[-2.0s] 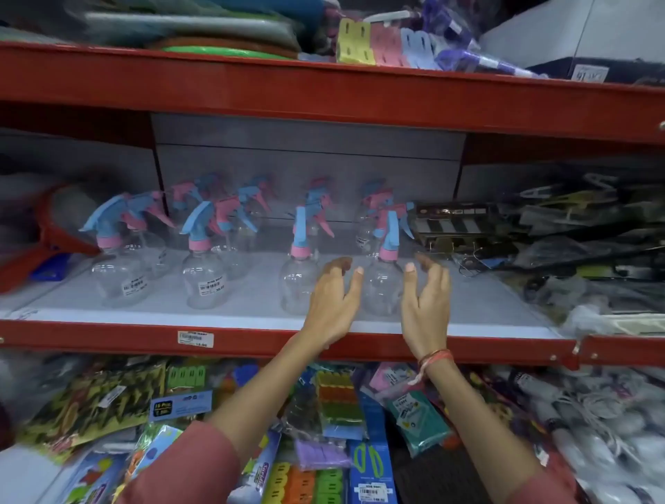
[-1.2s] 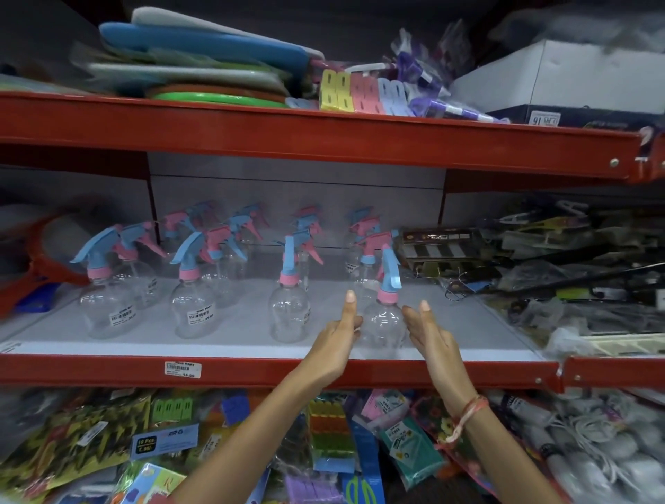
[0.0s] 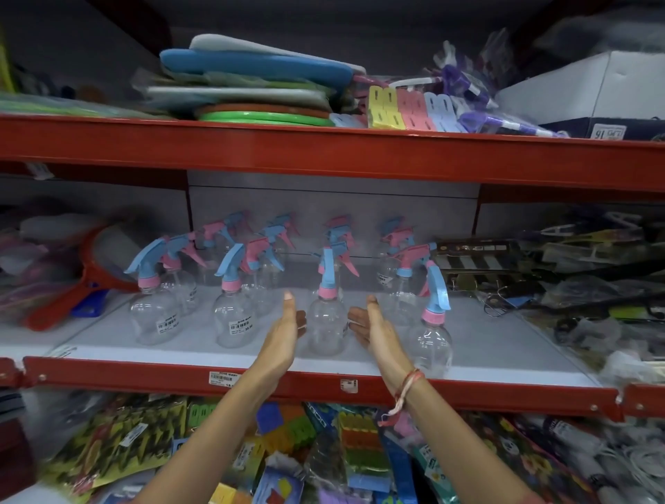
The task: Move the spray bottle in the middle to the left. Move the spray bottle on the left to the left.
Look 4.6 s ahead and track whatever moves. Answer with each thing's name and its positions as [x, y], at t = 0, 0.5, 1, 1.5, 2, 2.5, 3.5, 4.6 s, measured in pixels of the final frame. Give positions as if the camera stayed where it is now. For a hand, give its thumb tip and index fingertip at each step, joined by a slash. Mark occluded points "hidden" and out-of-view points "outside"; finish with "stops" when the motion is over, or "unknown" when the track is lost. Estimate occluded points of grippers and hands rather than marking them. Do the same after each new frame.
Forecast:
clear spray bottle with blue and pink trigger: [327, 309] [324, 321] stops
clear spray bottle with blue and pink trigger: [233, 302] [233, 302] [233, 302] [233, 302] [233, 302] [224, 318] stops
clear spray bottle with blue and pink trigger: [153, 299] [153, 299] [153, 299] [153, 299] [153, 299] [153, 299] [153, 299] [133, 313]
left hand: [289, 292]/[307, 310] [276, 302]/[299, 326] [269, 305]/[298, 328] [170, 292]/[204, 301] [166, 280]/[208, 308] [141, 292]/[199, 324] [68, 274]/[126, 292] [34, 301]/[95, 331]
right hand: [368, 297]/[345, 310] [375, 313]/[348, 327] [373, 320]/[348, 328] [277, 301]/[256, 313] [253, 294]/[254, 308] [250, 309]/[248, 326] [147, 285]/[166, 290] [136, 283]/[162, 294]

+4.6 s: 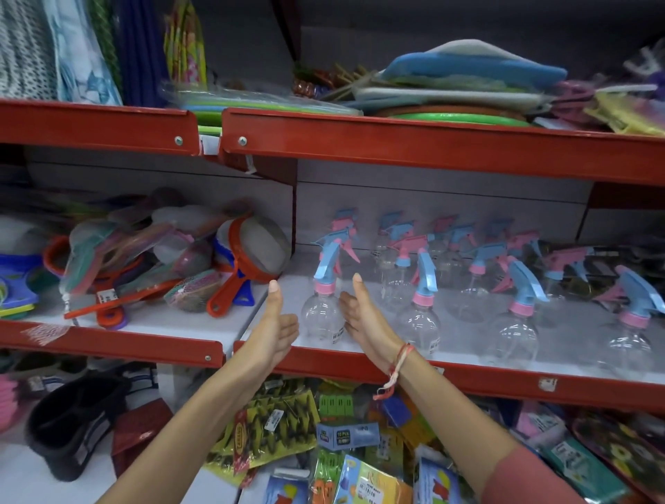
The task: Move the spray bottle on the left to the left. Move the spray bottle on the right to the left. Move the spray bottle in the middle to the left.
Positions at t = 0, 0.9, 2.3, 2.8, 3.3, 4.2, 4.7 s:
left hand: [277, 288]/[296, 319] [286, 275]/[305, 304] [416, 297]/[401, 315] [417, 287]/[414, 310] [414, 299]/[413, 306] [516, 306]/[500, 338] [510, 294]/[485, 319]
right hand: [354, 276]/[345, 287] [348, 290]/[338, 302] [471, 295]/[434, 311] [478, 308]/[442, 321] [516, 315]/[467, 318] [567, 292]/[509, 311] [583, 311]/[535, 321]

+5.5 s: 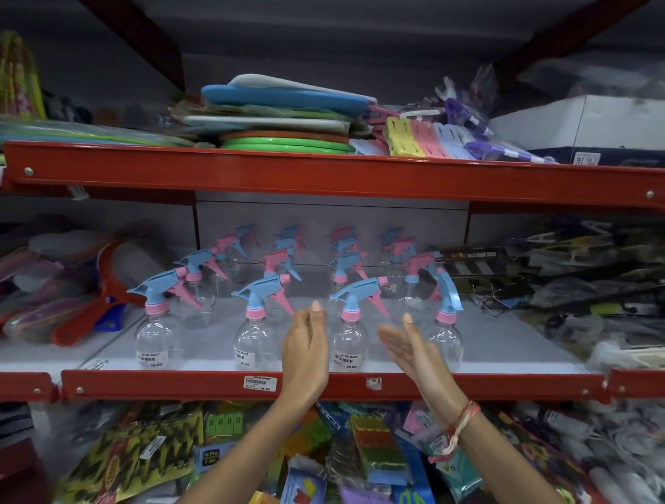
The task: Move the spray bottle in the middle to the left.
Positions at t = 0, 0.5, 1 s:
left hand: [318, 304]/[331, 311] [419, 317]/[428, 343] [431, 297]/[432, 340]
right hand: [403, 319]/[378, 326] [487, 295]/[456, 308] [483, 296]/[441, 319]

